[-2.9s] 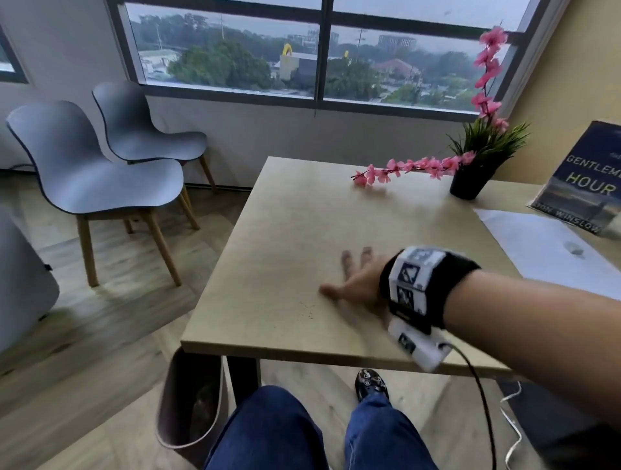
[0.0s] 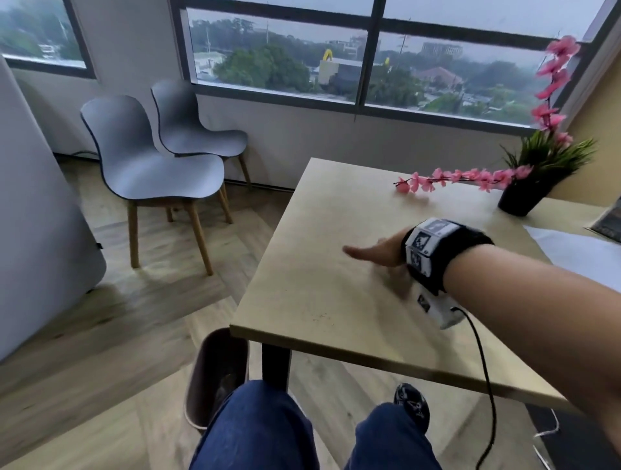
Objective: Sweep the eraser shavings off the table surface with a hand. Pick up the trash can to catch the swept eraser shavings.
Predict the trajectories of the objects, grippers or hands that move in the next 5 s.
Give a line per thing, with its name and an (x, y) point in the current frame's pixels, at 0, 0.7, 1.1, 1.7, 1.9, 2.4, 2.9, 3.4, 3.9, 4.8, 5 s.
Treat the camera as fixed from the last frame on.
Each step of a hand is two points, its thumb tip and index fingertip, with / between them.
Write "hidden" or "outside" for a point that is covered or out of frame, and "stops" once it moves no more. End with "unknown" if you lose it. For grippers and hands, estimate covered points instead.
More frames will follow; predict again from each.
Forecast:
brown oval trash can: (217, 380) (217, 380) (217, 380) (217, 380) (217, 380) (217, 380) hidden hidden hidden (208, 357) (208, 358)

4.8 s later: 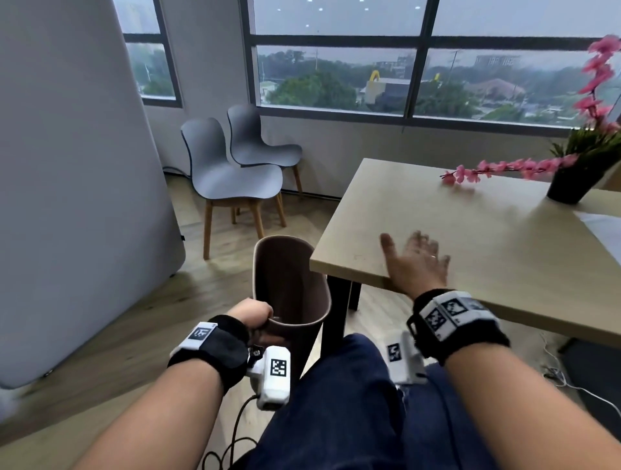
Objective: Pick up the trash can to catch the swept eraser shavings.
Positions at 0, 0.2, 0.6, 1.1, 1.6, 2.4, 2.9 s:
right hand: (381, 236)/(412, 232) (346, 250)/(382, 243) (388, 234)/(418, 240) (383, 236)/(418, 237) (398, 238)/(434, 241) (303, 229)/(320, 219) (287, 234)/(291, 243)

